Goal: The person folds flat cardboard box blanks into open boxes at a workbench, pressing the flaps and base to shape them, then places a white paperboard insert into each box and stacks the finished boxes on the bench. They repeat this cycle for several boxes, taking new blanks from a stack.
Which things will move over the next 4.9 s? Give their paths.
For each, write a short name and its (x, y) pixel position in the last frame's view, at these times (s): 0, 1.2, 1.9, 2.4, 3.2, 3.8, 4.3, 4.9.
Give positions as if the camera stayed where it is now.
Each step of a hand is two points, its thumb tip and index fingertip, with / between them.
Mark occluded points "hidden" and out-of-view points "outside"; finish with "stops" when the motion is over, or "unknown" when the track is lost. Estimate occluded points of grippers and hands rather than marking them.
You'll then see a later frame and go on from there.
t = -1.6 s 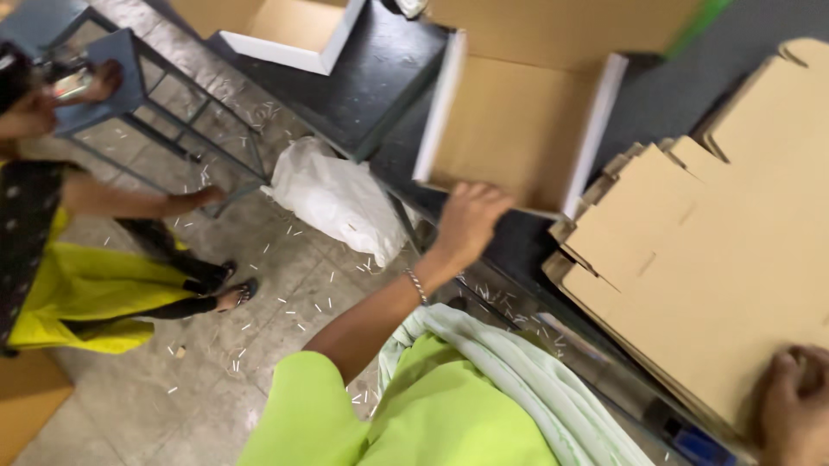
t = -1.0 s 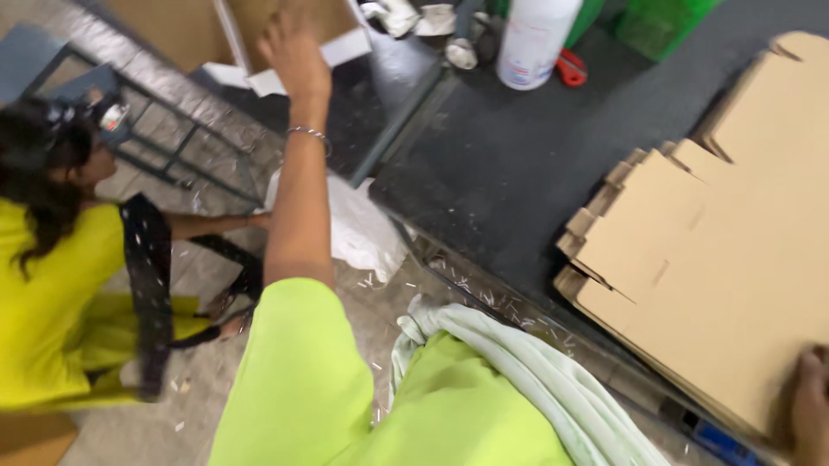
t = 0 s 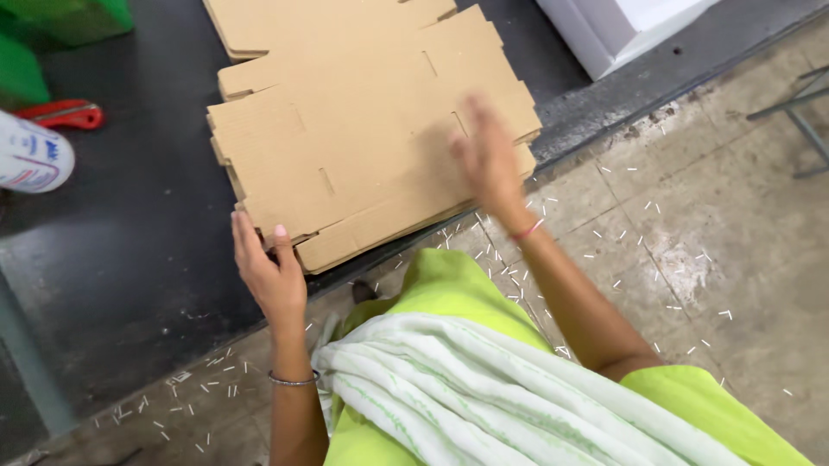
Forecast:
die-cut cardboard box blank: (369, 129) (396, 105) (370, 124) (372, 123) (378, 118) (374, 126) (376, 124) (387, 108)
left hand: (281, 228)/(242, 212) (282, 227)/(223, 226) (309, 234)/(254, 222) (311, 233)/(253, 222) (311, 233)/(258, 219) (461, 215)/(457, 167) (461, 208)/(457, 175) (458, 173)/(470, 140)
right hand: (455, 140)/(473, 102) (537, 86)/(532, 66) (487, 109)/(509, 79) (519, 103)/(533, 80) (544, 82)/(543, 58) (527, 112)/(522, 84) (535, 105)/(520, 90) (564, 130)/(529, 130)

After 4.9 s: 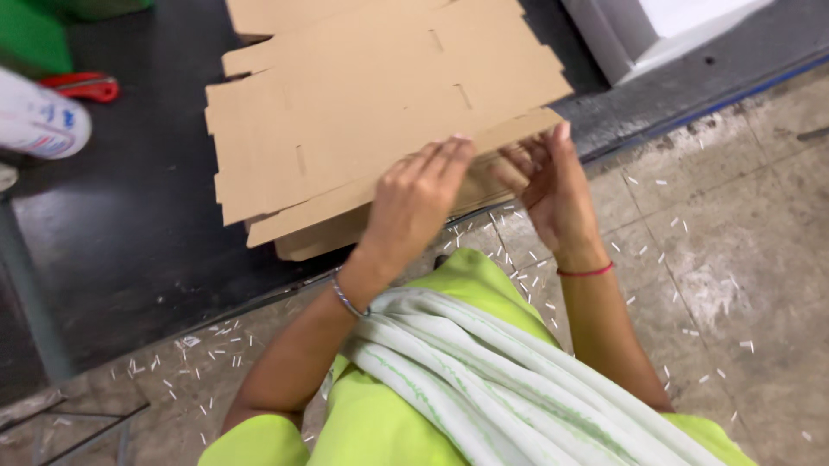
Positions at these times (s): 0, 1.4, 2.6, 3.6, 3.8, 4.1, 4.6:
die-cut cardboard box blank: (378, 104) (395, 99) (391, 106) (382, 115) (381, 117) (377, 118) (380, 137)
left hand: (448, 175)/(462, 142) (371, 166)/(313, 127) (301, 67)/(282, 57) (278, 27)/(293, 47) (258, 18)/(286, 44) (229, 51)/(232, 33) (380, 284)/(365, 247)
right hand: (565, 139)/(531, 136) (481, 134)/(488, 99) (444, 43)/(444, 38) outside/(429, 21) outside/(432, 30) (468, 13)/(457, 33) (453, 242)/(449, 226)

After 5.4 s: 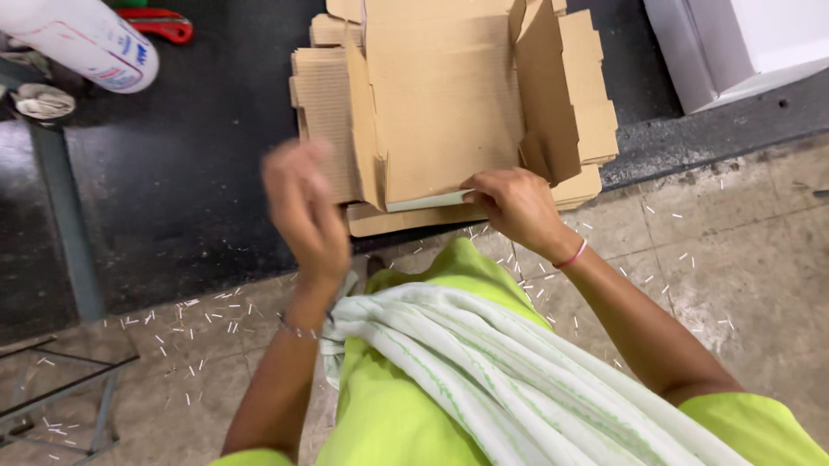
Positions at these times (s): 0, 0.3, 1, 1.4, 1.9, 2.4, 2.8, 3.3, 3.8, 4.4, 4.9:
die-cut cardboard box blank: (447, 101) (444, 95) (442, 111) (452, 114) (452, 115) (451, 116) (479, 54) (478, 55) (442, 102) (460, 166) (432, 92)
left hand: (317, 175)/(322, 154) outside (352, 32)/(334, 25) (382, 74)/(350, 58) (376, 92)/(345, 63) (371, 93)/(346, 60) (409, 135)/(383, 127) (475, 136)/(458, 120) (349, 69)/(340, 22) (409, 238)/(416, 235) (470, 205)/(428, 156)
right hand: (476, 197)/(470, 192) (476, 195)/(469, 188) (475, 195)/(456, 181) (450, 209)/(410, 192) (460, 210)/(456, 205) (421, 213)/(430, 182) (494, 153)/(478, 125) (481, 138)/(494, 125) (483, 172)/(468, 145) (621, 157)/(569, 144) (541, 143)/(519, 125)

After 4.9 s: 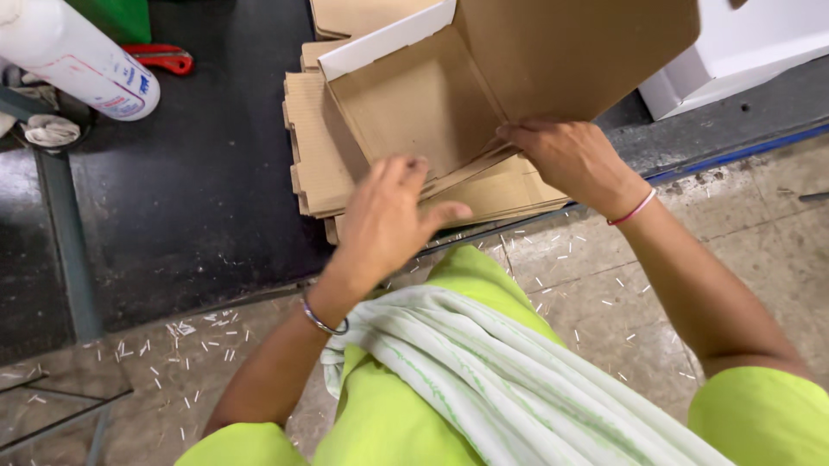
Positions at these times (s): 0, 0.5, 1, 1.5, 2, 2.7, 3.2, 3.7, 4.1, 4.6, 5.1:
die-cut cardboard box blank: (421, 104) (419, 106) (416, 97) (423, 101) (426, 97) (299, 145) (175, 200) (83, 246) (45, 218) (54, 215) (54, 215)
left hand: (462, 208)/(420, 164) (448, 190)/(428, 195) (425, 161)/(413, 116) (450, 177)/(441, 169) (460, 165)/(439, 166) (339, 235)/(340, 224) (276, 284)/(267, 258) (198, 262)/(170, 240) (166, 224)/(111, 214) (342, 187)/(295, 168) (343, 251)/(298, 243)
right hand: (527, 148)/(506, 133) (521, 152)/(497, 146) (499, 127)/(472, 95) (471, 173)/(472, 148) (462, 168)/(474, 146) (386, 186)/(359, 185) (306, 244)/(281, 236) (347, 249)/(321, 253) (480, 165)/(470, 150) (560, 139)/(603, 110) (412, 76)/(418, 24)

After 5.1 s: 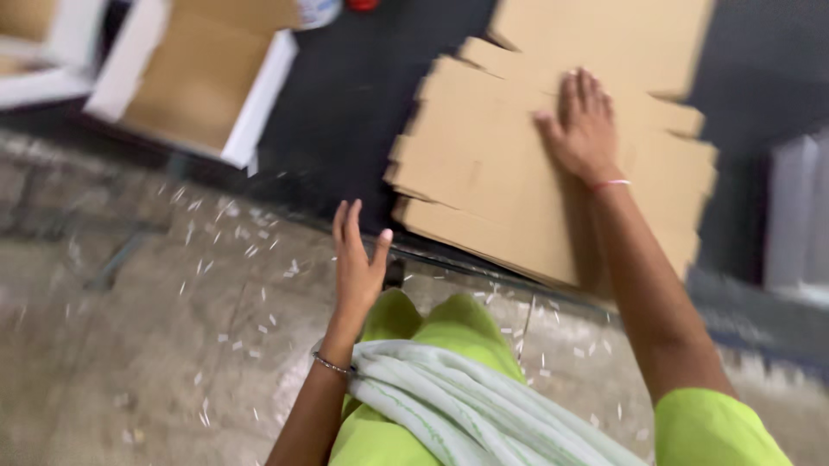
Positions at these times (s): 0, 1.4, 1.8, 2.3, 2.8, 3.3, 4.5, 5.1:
folded white and brown cardboard box: (39, 32) outside outside (161, 43) (184, 32) hidden (254, 81) (254, 81)
folded white and brown cardboard box: (45, 88) outside outside outside (10, 80) (207, 32) (189, 41) (189, 41)
die-cut cardboard box blank: (551, 149) (551, 149) (551, 149) (551, 149) (551, 149) (551, 149) (535, 163) (538, 151)
left hand: (388, 231)/(356, 202) outside outside outside outside outside (401, 179)/(385, 156) (395, 173)/(380, 145)
right hand: (539, 116)/(573, 72) (83, 61)/(72, 65) (86, 191)/(52, 183) (154, 130)/(141, 114) (179, 116)/(167, 101) (268, 190)/(254, 177) (656, 258)/(701, 253) (674, 266)/(695, 247)

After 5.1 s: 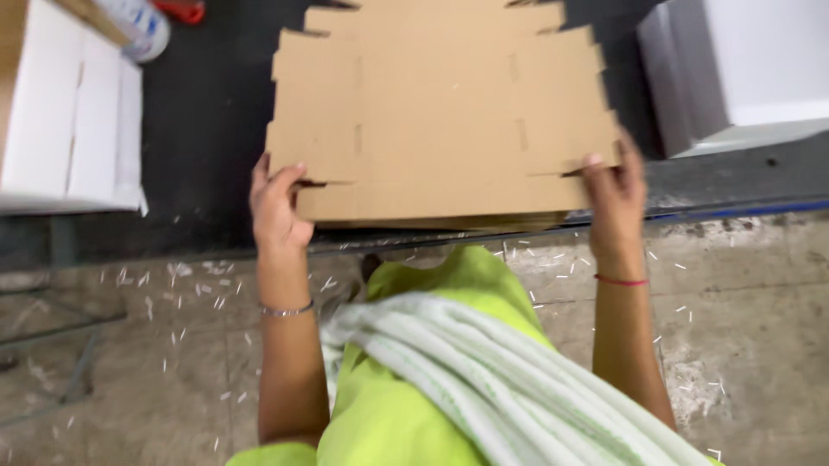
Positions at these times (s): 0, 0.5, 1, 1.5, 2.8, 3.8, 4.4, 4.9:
die-cut cardboard box blank: (440, 97) (427, 96) (411, 89) (430, 111) (419, 105) (391, 110) (406, 93) (416, 76)
left hand: (300, 168)/(277, 146) (367, 170)/(358, 116) (427, 180)/(408, 132) (361, 28)/(364, 37) outside/(370, 24) (367, 243)/(373, 205) (280, 171)/(284, 137) outside
right hand: (595, 160)/(611, 135) (540, 160)/(548, 137) (433, 165)/(447, 138) (512, 63)/(506, 68) outside/(499, 39) (431, 269)/(431, 242) (448, 205)/(431, 193) (449, 194)/(435, 178)

